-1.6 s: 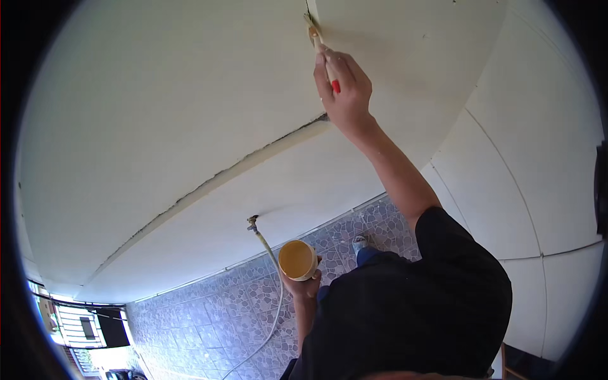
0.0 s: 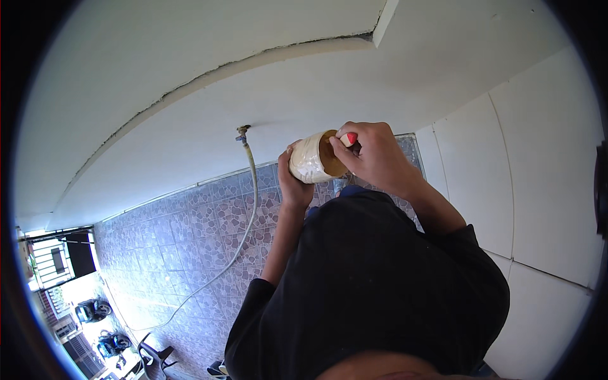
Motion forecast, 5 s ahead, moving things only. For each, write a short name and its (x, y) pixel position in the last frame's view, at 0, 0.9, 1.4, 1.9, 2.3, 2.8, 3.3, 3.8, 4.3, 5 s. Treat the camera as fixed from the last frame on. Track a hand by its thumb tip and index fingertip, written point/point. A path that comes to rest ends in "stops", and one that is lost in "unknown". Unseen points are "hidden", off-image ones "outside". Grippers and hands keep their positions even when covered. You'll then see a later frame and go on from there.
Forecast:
wooden paintbrush with red tip: (343, 142) (333, 133) (353, 124) (434, 5) outside outside (392, 24) (387, 29) (382, 35) (388, 26)
right hand: (334, 141)/(342, 142) (335, 141)/(338, 135) (375, 110)/(368, 120) (442, 16)/(441, 7) outside outside (394, 42)/(393, 27) outside (379, 51)/(380, 33) (386, 43)/(388, 30)

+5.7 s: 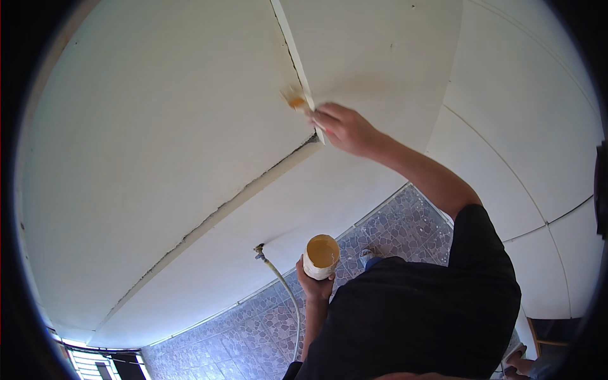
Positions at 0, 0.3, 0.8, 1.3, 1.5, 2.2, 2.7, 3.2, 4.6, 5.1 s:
wooden paintbrush with red tip: (305, 110) (306, 83) (322, 136) (293, 72) (312, 133) (329, 162) (359, 223) (351, 229) (350, 226) (344, 225)
cream paint cup: (321, 256) (322, 255) (323, 258) (325, 256) (324, 257) (323, 255) (330, 244) stops
left hand: (302, 257)/(315, 249) (304, 256)/(316, 247) (303, 259)/(316, 251) (305, 257)/(319, 250) (303, 258)/(317, 251) (303, 254)/(317, 247) (306, 243)/(321, 234) (309, 246)/(325, 237) stops
right hand: (316, 123)/(309, 115) (315, 91)/(303, 84) (327, 147)/(321, 137) (305, 87)/(295, 75) (320, 141)/(311, 132) (334, 171)/(330, 163) (360, 220)/(366, 223) (346, 226)/(356, 229) (348, 218)/(356, 224) (347, 230)/(349, 225)

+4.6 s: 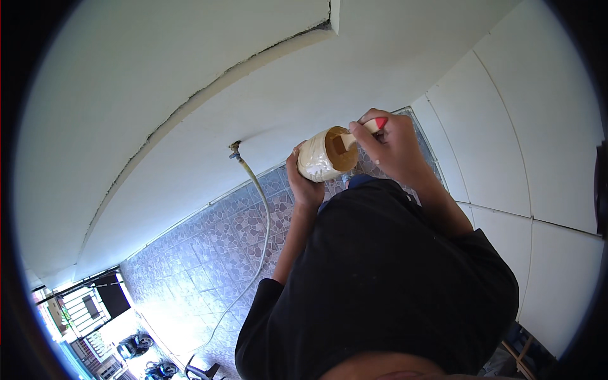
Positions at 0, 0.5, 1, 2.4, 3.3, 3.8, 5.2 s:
wooden paintbrush with red tip: (353, 137) (346, 133) (363, 120) (382, 4) outside (366, 40) outside
cream paint cup: (327, 155) (324, 152) (322, 147) (323, 137) (322, 143) (322, 144) (319, 148)
left hand: (293, 151)/(313, 141) (293, 148)/(316, 141) (293, 146)/(313, 137) (298, 135)/(317, 127) (297, 139)/(316, 131) stops
right hand: (354, 127)/(361, 136) (350, 140)/(352, 134) (374, 105)/(371, 114) (380, 13)/outside outside (369, 51)/(360, 39) outside

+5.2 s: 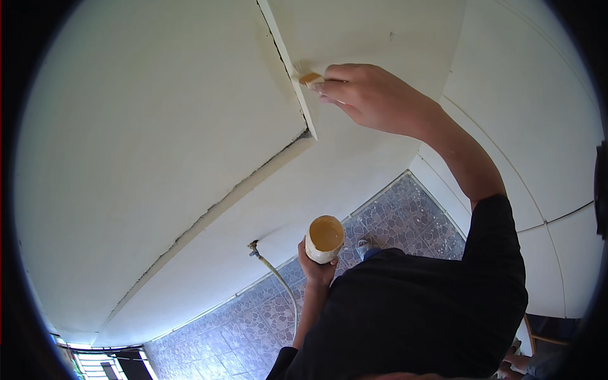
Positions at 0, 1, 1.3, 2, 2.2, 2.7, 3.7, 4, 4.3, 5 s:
wooden paintbrush with red tip: (320, 84) (333, 107) (333, 132) (337, 154) (332, 120) (342, 157) (324, 86) (326, 66) (328, 115) (352, 121)
right hand: (325, 94)/(321, 85) (342, 127)/(334, 119) (339, 149)/(331, 138) (342, 164)/(336, 157) (340, 139)/(334, 131) (345, 168)/(339, 158) (335, 96)/(322, 84) (336, 89)/(327, 81) (338, 134)/(330, 123) (355, 140)/(351, 126)

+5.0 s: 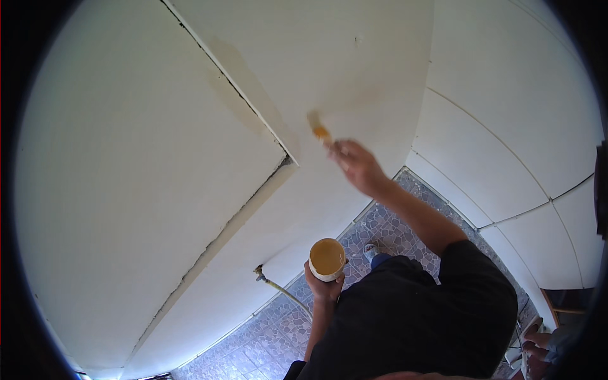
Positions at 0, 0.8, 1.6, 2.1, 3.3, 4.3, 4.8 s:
wooden paintbrush with red tip: (328, 142) (346, 197) (422, 255) (452, 268) (492, 227) (410, 333) (405, 337)
cream paint cup: (327, 259) (338, 253) (381, 302) (410, 308) (446, 271) (377, 328) (371, 324)
left hand: (308, 259)/(326, 247) (319, 254)/(338, 240) (362, 305)/(382, 292) (392, 310)/(411, 298) (429, 278)/(443, 260) (360, 337)/(371, 320) (353, 334)/(363, 319)
right hand: (335, 161)/(327, 148) (344, 198)/(346, 201) (432, 242)/(424, 252) (467, 249)/(457, 263) (503, 205)/(497, 219) (421, 328)/(415, 327) (412, 329)/(409, 328)

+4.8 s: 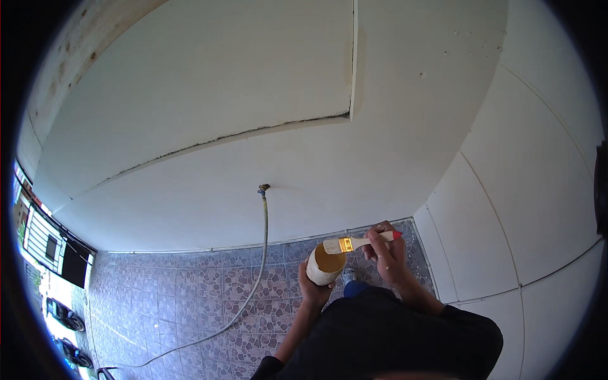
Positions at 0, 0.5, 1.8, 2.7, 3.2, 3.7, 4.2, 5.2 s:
wooden paintbrush with red tip: (362, 242) (348, 224) (333, 177) (275, 179) (278, 183) (270, 113) (267, 86) (282, 82)
cream paint cup: (326, 263) (329, 244) (322, 216) (272, 207) (260, 199) (259, 170) (255, 175) (250, 189)
left hand: (307, 261)/(323, 253) (326, 250)/(322, 237) (297, 219)/(309, 209) (250, 205)/(265, 200) (243, 196)/(257, 192) (245, 172)/(258, 165) (240, 177)/(254, 170) (237, 188)/(251, 182)
right hand: (372, 233)/(368, 237) (343, 223)/(349, 226) (334, 165)/(335, 176) (275, 171)/(279, 178) (291, 174)/(286, 180) (285, 110)/(278, 113) (272, 89)/(273, 86) (284, 84)/(287, 80)

